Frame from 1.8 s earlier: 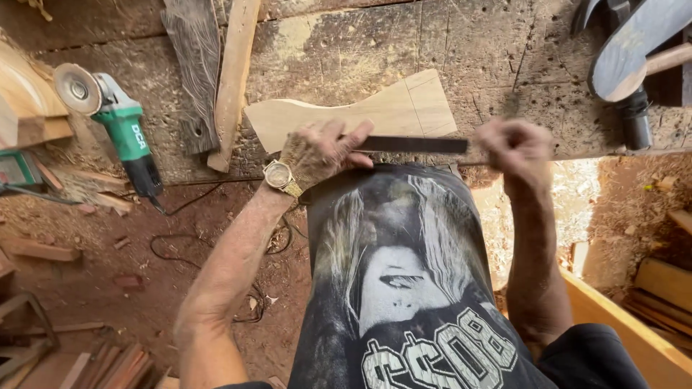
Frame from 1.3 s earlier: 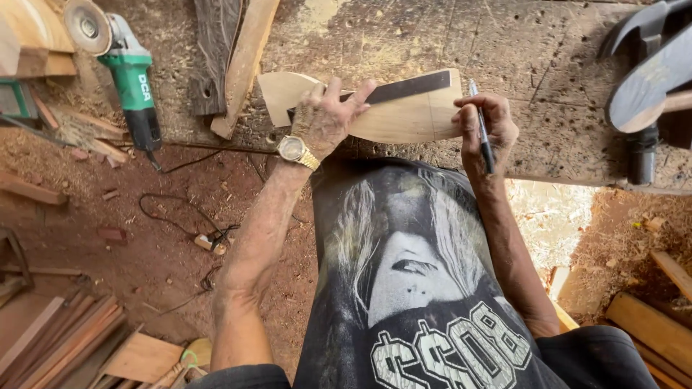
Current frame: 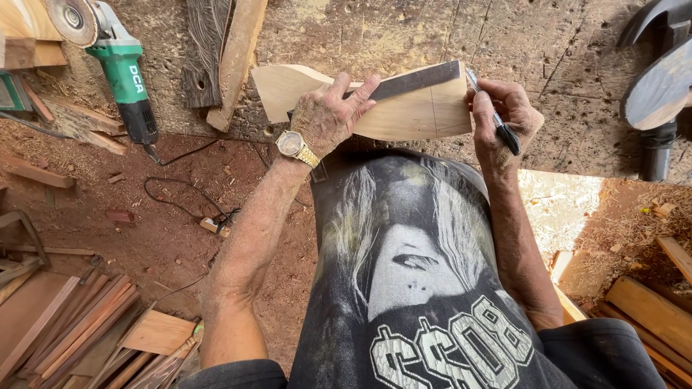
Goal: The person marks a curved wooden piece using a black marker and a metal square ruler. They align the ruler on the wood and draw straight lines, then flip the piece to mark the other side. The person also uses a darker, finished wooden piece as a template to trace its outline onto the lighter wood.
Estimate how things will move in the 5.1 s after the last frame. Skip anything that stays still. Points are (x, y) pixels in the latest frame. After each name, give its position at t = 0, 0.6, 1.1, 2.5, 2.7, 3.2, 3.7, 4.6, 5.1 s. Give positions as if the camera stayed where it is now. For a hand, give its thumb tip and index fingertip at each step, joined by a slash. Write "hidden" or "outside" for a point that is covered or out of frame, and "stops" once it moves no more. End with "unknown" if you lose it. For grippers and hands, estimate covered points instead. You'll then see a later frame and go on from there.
metal square ruler: (387, 89) (387, 87) (388, 86) (391, 115) (392, 114) (393, 115) (392, 116) (367, 97) (344, 84)
black marker pen: (493, 113) (492, 112) (493, 114) (491, 145) (492, 144) (494, 143) (492, 143) (560, 164) (400, 146)
curved light wooden piece: (368, 107) (367, 106) (367, 106) (356, 87) stops
left hand: (374, 105)/(380, 73) (372, 105)/(380, 73) (372, 106)/(379, 75) (377, 131)/(388, 109) (375, 132)/(389, 109) (366, 130)/(389, 110) (366, 130)/(388, 110) (352, 115)/(348, 92) (376, 82)/(375, 104)
right hand: (483, 92)/(482, 83) (483, 91)/(479, 82) (482, 90)/(477, 83) (480, 123)/(481, 117) (479, 124)/(480, 118) (481, 121)/(482, 117) (479, 120)/(478, 118) (541, 118)/(519, 120) (385, 146)/(394, 141)

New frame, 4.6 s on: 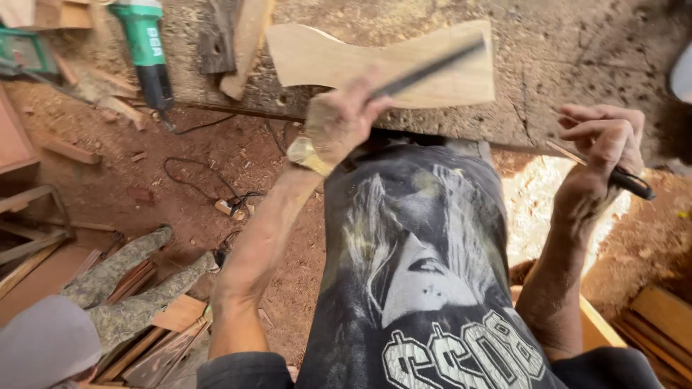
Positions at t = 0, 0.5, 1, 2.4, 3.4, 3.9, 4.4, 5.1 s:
metal square ruler: (400, 84) (378, 69) (501, 93) (469, 102) (468, 100) (468, 101) (470, 101) (471, 107)
black marker pen: (605, 173) (430, 139) (528, 113) (494, 120) (492, 119) (492, 120) (493, 118) (571, 75)
curved light wooden piece: (378, 67) (378, 67) (405, 56) (371, 70) (367, 70) stops
left hand: (382, 103)/(381, 78) (414, 69)/(408, 92) (513, 8)/outside (478, 8)/(450, 21) (471, 10)/(449, 19) (468, 11)/(442, 18) unknown
right hand: (591, 122)/(564, 122) (414, 138)/(424, 133) (502, 107)/(498, 126) (476, 113)/(470, 112) (475, 113)/(470, 113) (475, 113)/(470, 114) (476, 110)/(472, 113) (577, 71)/(549, 63)

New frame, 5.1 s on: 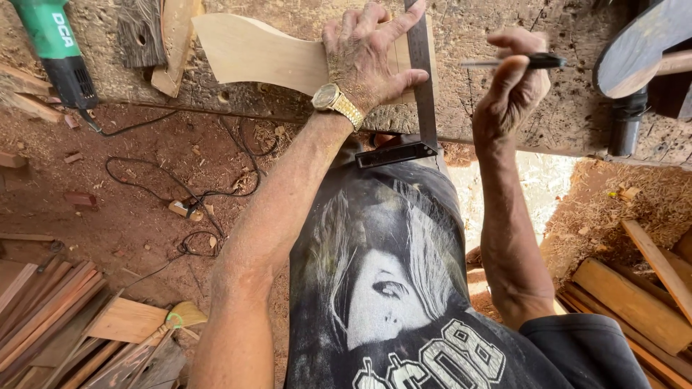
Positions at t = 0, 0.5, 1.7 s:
black marker pen: (519, 62) (457, 59) (490, 125)
right hand: (524, 58)/(498, 49) (447, 50)/(446, 35) (471, 122)/(466, 135)

